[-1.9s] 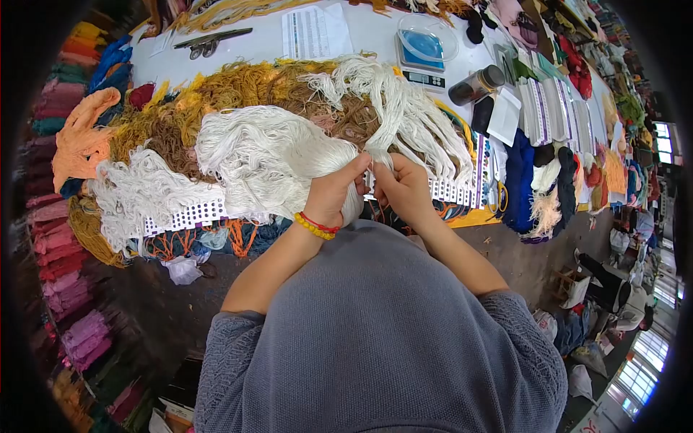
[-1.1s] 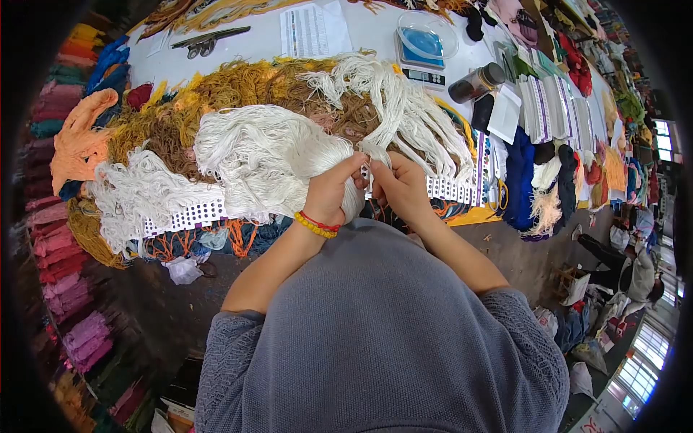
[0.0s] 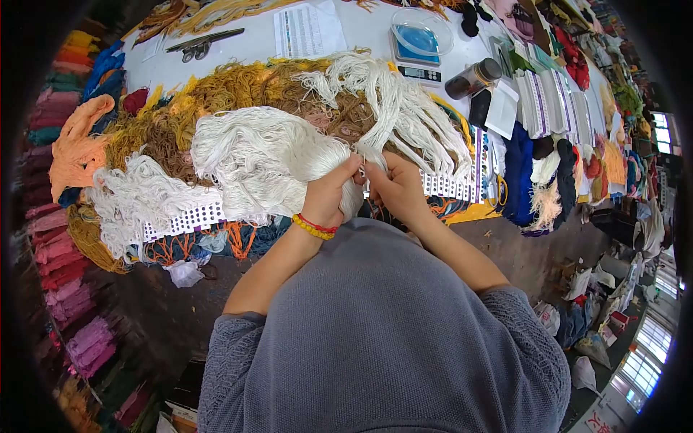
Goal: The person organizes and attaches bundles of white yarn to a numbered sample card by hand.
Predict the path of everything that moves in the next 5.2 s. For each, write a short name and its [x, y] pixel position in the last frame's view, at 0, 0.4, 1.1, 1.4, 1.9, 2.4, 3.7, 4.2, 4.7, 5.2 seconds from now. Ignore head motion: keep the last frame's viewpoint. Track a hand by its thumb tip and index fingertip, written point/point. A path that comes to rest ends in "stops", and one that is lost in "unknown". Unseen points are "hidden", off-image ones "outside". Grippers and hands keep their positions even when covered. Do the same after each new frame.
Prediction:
large white yarn hank: [274, 156] [274, 156] [214, 171] [199, 177] [244, 153] [283, 161] [282, 155] [280, 149] [203, 175] [166, 194]
small white yarn bundle: [381, 128] [382, 128] [461, 101] [521, 132] [472, 149] [420, 134] [420, 134] hidden hidden hidden
small white yarn bundle: hidden hidden hidden hidden hidden hidden [370, 148] [372, 144] [438, 138] [526, 160]
left hand: [354, 158]/[360, 163] [352, 163]/[358, 161] [129, 167]/[131, 171] [107, 182]/[111, 177] [266, 128]/[297, 114] [338, 157]/[365, 138] [344, 166]/[358, 158] [319, 152]/[333, 158] [92, 180]/[101, 183] [64, 199]/[73, 199]
right hand: [367, 166]/[365, 175] [368, 164]/[366, 176] [572, 103]/[568, 103] [600, 147]/[596, 152] [427, 106]/[430, 106] [367, 165]/[374, 157] [381, 159]/[381, 162] [393, 144]/[399, 167] [531, 132]/[530, 143] [601, 160]/[603, 168]

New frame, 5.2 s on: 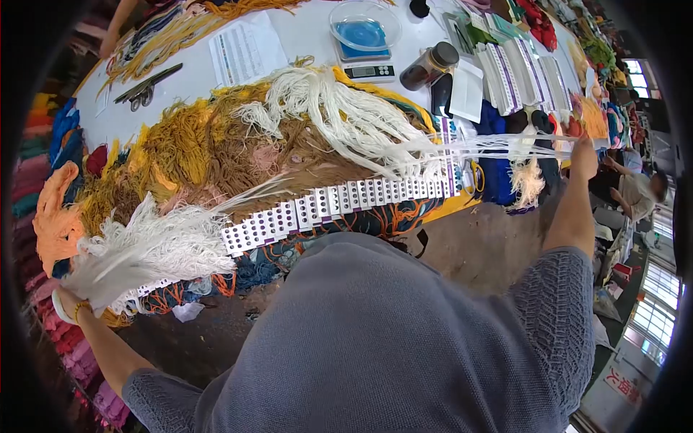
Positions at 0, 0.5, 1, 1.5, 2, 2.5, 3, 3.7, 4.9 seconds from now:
large white yarn hank: [146, 251] [187, 195] [197, 162] [216, 175] [226, 176] [235, 179] [228, 189] [199, 208] [173, 165]
small white yarn bundle: [498, 147] [497, 43] outside [349, 29] [353, 33] stops
few white yarn strands: hidden hidden hidden hidden hidden hidden [311, 152] [337, 139] outside
left hand: [57, 284]/[65, 280] [178, 151]/[189, 151] [218, 148]/[229, 173] [250, 181]/[261, 186] [282, 151]/[297, 148] [303, 148]/[316, 138] [296, 162]/[304, 144] [136, 220]/[142, 216] [202, 156]/[215, 162]
right hand: [582, 136]/[585, 142] [579, 6]/[573, 3] unknown

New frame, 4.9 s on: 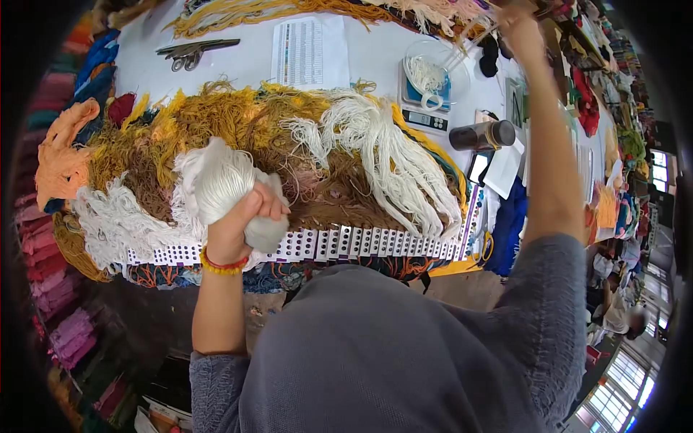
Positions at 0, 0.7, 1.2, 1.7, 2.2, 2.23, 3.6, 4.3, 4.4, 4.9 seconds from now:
large white yarn hank: [222, 189] [272, 189] [272, 187] [263, 198] [250, 239] [248, 242] [255, 265] [253, 291] [252, 290] [254, 281]
small white yarn bundle: [427, 79] [427, 79] [424, 75] [430, 78] [362, 211] [359, 214] [360, 265] [365, 263] [368, 276] [360, 279]
left hand: [260, 193]/[271, 202] [341, 222]/[343, 228] [339, 227]/[341, 225] [336, 230]/[337, 229] [328, 240]/[337, 241] [332, 243]/[341, 246] [332, 272]/[337, 276] [301, 293]/[332, 277] [299, 291]/[335, 266] [319, 300]/[352, 264]
right hand: [508, 20]/[513, 18] [449, 110]/[451, 91] [437, 111]/[439, 85] [444, 103]/[446, 96] [351, 240]/[349, 249] [351, 245]/[349, 253] [350, 273]/[345, 282] [385, 252]/[395, 240] [376, 263]/[388, 253] [347, 285]/[354, 276]

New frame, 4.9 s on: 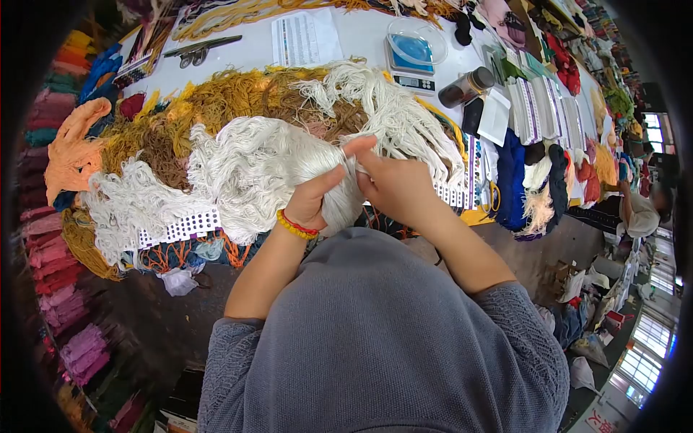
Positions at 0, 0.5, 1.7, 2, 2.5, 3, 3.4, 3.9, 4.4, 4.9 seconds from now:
large white yarn hank: [276, 171] [273, 171] [273, 168] [272, 169] [272, 168] [270, 172] [220, 167] [178, 181] [250, 110] [266, 104]
small white yarn bundle: hidden hidden hidden hidden [358, 171] [366, 141] [410, 129] [514, 137] [474, 0] [415, 28]
left hand: [340, 163]/[367, 143] [323, 149]/[353, 150] [349, 179]/[358, 154] [348, 181]/[354, 154] [343, 180]/[351, 175] [218, 145]/[223, 169] [98, 167]/[102, 174] [99, 137]/[105, 138] [294, 79]/[309, 79] [298, 108]/[309, 113]
right hand: [365, 175]/[370, 167] [372, 184]/[373, 168] [359, 180]/[366, 179] [361, 179]/[363, 178] [361, 178]/[360, 186] [418, 133]/[416, 154] [507, 129]/[508, 132] [565, 108]/[560, 116] unknown

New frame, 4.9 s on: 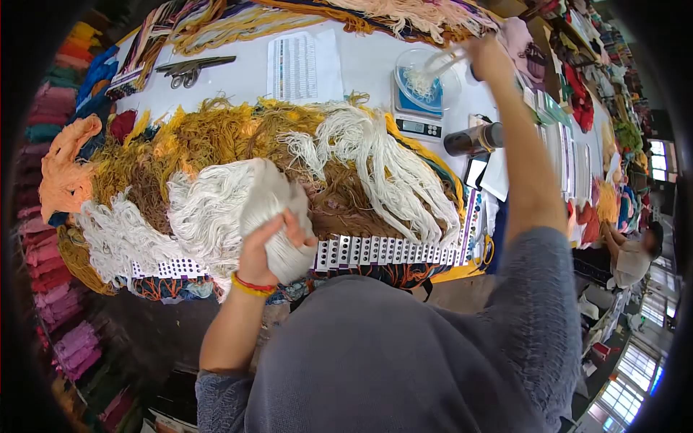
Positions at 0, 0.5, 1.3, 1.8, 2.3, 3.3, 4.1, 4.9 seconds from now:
large white yarn hank: [238, 211] [253, 205] [256, 208] [251, 229] [249, 277] [235, 302] [247, 303] [249, 286]
small white yarn bundle: [428, 74] [418, 86] [420, 84] [388, 187] [364, 252] [380, 234] [358, 270] [358, 270]
left hand: [274, 216]/[287, 222] [302, 221]/[310, 225] [307, 222]/[314, 225] [308, 220]/[327, 215] [312, 277]/[336, 259] [285, 322]/[309, 289] [282, 291]/[320, 276] [322, 304]/[336, 269]
right hand: [475, 46]/[479, 48] [439, 112]/[442, 102] [429, 114]/[432, 102] [351, 252]/[350, 255] [334, 281]/[334, 276] [378, 239]/[390, 234] [333, 288]/[335, 279] [332, 297]/[338, 292]

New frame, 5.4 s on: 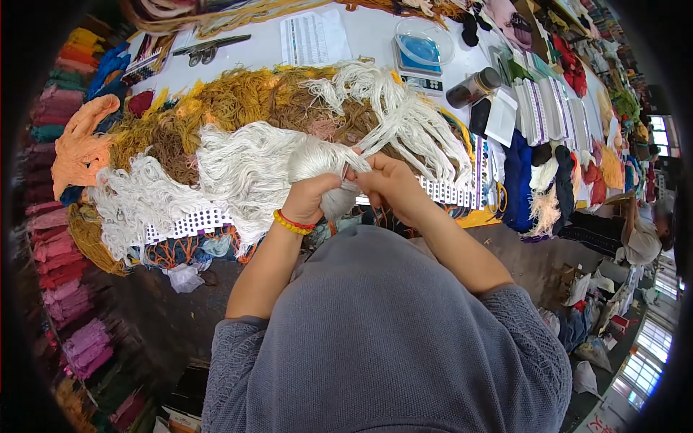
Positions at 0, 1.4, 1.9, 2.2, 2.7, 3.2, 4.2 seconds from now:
large white yarn hank: [276, 170] [198, 178] [179, 181] [243, 116] [268, 93] [277, 120] [291, 122]
small white yarn bundle: [357, 166] [406, 127] [527, 124] [516, 44] outside [422, 33] [419, 29]
left hand: [339, 180]/[353, 161] [82, 172]/[89, 178] [96, 120]/[104, 120] [269, 72]/[289, 68] [301, 66]/[322, 61] [320, 125]/[326, 130] [359, 111]/[365, 111]
right hand: [362, 177]/[360, 176] [526, 126]/[529, 131] [568, 94]/[565, 103] unknown

